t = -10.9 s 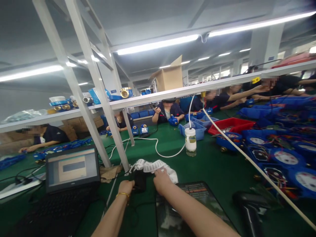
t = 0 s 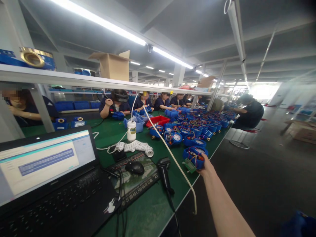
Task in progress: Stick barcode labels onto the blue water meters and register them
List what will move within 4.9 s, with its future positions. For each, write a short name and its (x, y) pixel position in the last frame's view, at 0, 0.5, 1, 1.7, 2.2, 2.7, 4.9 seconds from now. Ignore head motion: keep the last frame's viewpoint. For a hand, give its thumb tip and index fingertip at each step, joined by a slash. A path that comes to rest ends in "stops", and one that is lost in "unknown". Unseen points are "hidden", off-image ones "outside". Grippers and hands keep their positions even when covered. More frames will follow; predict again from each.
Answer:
black laptop: (54, 191) (51, 216) (36, 212) stops

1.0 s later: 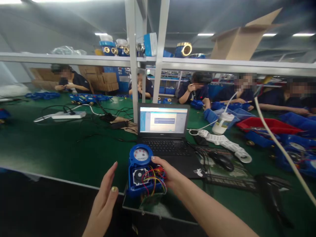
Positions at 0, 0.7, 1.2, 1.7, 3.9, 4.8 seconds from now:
strip of white barcode labels: (223, 142) (223, 142) (223, 142) (223, 142) (223, 142) (216, 134)
blue water meter with loose wires: (143, 172) (117, 160) (117, 161) (118, 161) hidden (131, 157)
left hand: (116, 184)/(115, 166) (106, 179)/(106, 163) unknown
right hand: (150, 159)/(147, 162) (125, 147)/(127, 156) unknown

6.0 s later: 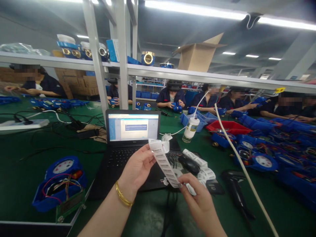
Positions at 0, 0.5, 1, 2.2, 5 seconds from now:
strip of white barcode labels: (167, 166) (165, 165) (168, 172) (161, 165) (181, 181)
left hand: (158, 152)/(160, 144) (158, 150)/(159, 145) (162, 192)/(166, 188) (162, 151)/(162, 139) (171, 177)/(168, 170)
right hand: (182, 182)/(178, 184) (182, 184)/(178, 180) (178, 159)/(173, 155) (165, 184)/(161, 175) (212, 186)/(219, 171)

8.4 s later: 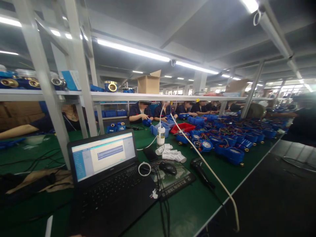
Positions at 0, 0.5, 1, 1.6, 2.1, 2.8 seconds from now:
single barcode label: hidden (57, 199) (62, 176) (15, 214) (24, 202) outside

